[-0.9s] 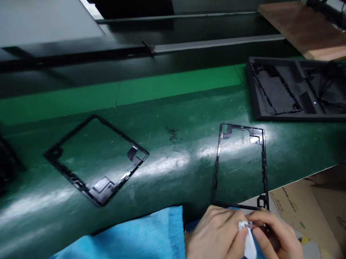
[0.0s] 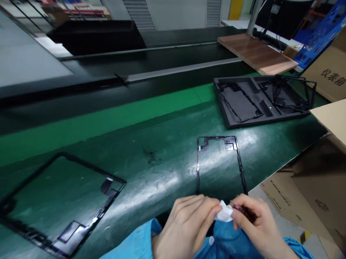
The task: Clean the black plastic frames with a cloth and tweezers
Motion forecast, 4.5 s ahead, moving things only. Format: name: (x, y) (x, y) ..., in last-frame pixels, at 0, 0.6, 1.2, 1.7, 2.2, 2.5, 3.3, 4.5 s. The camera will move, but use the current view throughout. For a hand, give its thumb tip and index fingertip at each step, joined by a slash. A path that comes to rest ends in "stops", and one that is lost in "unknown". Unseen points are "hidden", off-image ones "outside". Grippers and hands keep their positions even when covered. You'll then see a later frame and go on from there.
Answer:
white cleaning cloth: (224, 212) (219, 227) (218, 221) (224, 226) (215, 179) (205, 173) (200, 173) (202, 168)
left hand: (216, 208)/(220, 212) (210, 199)/(209, 215) (218, 206)/(213, 199) (221, 224)/(225, 225) (204, 200)/(207, 167) (202, 204)/(204, 157) (206, 204)/(204, 159) (205, 202)/(205, 158)
right hand: (229, 212)/(229, 218) (236, 239)/(221, 225) (227, 224)/(228, 234) (230, 232)/(214, 214) (219, 177)/(210, 176) (210, 169)/(202, 170) (210, 169)/(207, 174) (211, 167)/(208, 172)

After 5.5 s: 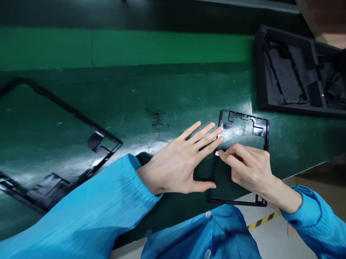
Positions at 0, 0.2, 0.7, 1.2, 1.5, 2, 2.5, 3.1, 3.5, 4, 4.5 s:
white cleaning cloth: (217, 153) (216, 158) (216, 159) (216, 162) (216, 164) (216, 157) (214, 169) (214, 174) (215, 172) (214, 176) (216, 168)
left hand: (214, 184)/(224, 139) (214, 184)/(223, 139) (215, 184)/(223, 139) (215, 185)/(224, 139) (215, 185)/(223, 140) (215, 185)/(224, 139) (215, 191)/(224, 140) stops
right hand: (226, 156)/(225, 162) (225, 160)/(224, 164) (226, 159)/(223, 163) (224, 160)/(222, 164) (224, 161)/(222, 164) (226, 162)/(222, 163) (224, 168)/(221, 171) (224, 171)/(222, 175) (224, 173)/(222, 176) stops

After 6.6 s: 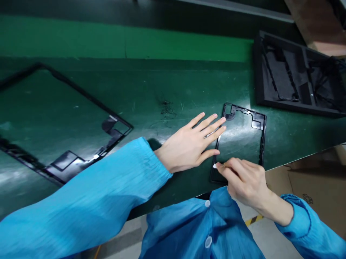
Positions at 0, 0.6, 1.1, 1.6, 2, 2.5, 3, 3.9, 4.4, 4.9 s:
white cleaning cloth: (215, 165) (217, 166) (216, 164) (215, 171) (215, 166) (213, 175) (215, 170) (213, 178) stops
right hand: (221, 169)/(221, 174) (225, 166)/(223, 171) (223, 169)/(221, 173) (223, 169)/(219, 171) (222, 169)/(220, 172) (222, 173)/(219, 175) (223, 175)/(220, 178) (221, 179)/(218, 181) stops

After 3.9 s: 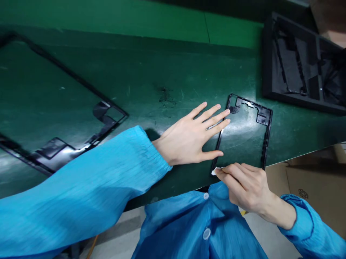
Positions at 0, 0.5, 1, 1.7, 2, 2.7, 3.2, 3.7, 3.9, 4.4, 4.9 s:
white cleaning cloth: (214, 172) (214, 172) (214, 172) (215, 167) (217, 161) (218, 159) (232, 172) (237, 175) (235, 171) (240, 162) (244, 166)
left hand: (222, 153)/(230, 121) (221, 152)/(230, 121) (221, 152)/(230, 121) (222, 152)/(230, 122) (222, 151)/(230, 122) (221, 145)/(230, 121) (221, 145)/(232, 122) (237, 169)/(228, 167) (235, 164)/(226, 164) (235, 164)/(225, 166) (230, 156)/(225, 150)
right hand: (222, 173)/(219, 174) (222, 174)/(219, 177) (221, 172)/(218, 175) (222, 173)/(219, 176) (224, 165)/(221, 168) (225, 162)/(221, 166) (235, 166)/(231, 169) (237, 169)/(235, 169) (237, 165)/(236, 169) (243, 162)/(240, 162) (244, 163)/(244, 162)

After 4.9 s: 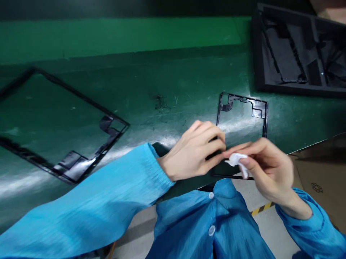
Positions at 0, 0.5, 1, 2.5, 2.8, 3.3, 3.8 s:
black plastic frame: (241, 137) (242, 138) (241, 149) (245, 156) (245, 156) stops
white cleaning cloth: (238, 162) (225, 174) (228, 140) (202, 134) (203, 138) (207, 137) (210, 138)
left hand: (226, 154)/(222, 148) (218, 147)/(229, 120) (232, 201)/(231, 163) (222, 192)/(228, 167) (222, 192)/(228, 166) stops
right hand: (239, 159)/(238, 158) (234, 166)/(222, 172) (245, 136)/(230, 139) (209, 131)/(210, 139) (209, 134)/(210, 140) (212, 130)/(207, 134) (216, 131)/(209, 134)

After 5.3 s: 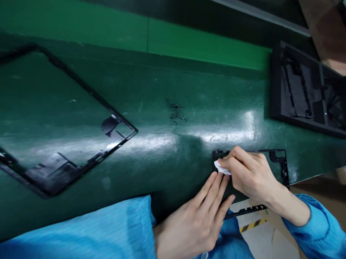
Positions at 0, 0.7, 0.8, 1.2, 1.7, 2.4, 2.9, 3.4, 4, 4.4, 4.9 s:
white cleaning cloth: (222, 168) (222, 170) (221, 168) (221, 161) (220, 171) (221, 173) (233, 161) (227, 167) (228, 162) (228, 166) (226, 173)
left hand: (224, 220)/(236, 193) (223, 223)/(235, 194) (223, 223)/(235, 193) (224, 241)/(236, 213) (226, 241)/(237, 212) (227, 241)/(236, 214) (219, 218)/(227, 193) (214, 217)/(221, 193) (215, 220)/(221, 194) (217, 222)/(223, 194) (215, 225)/(226, 196)
right hand: (232, 159)/(221, 164) (230, 160)/(222, 164) (230, 159)/(223, 164) (235, 157)/(223, 162) (231, 163)/(221, 169) (233, 162)/(223, 168) (248, 154)/(237, 157) (238, 161)/(227, 164) (236, 158)/(229, 163) (236, 158)/(229, 163) (237, 162)/(229, 167)

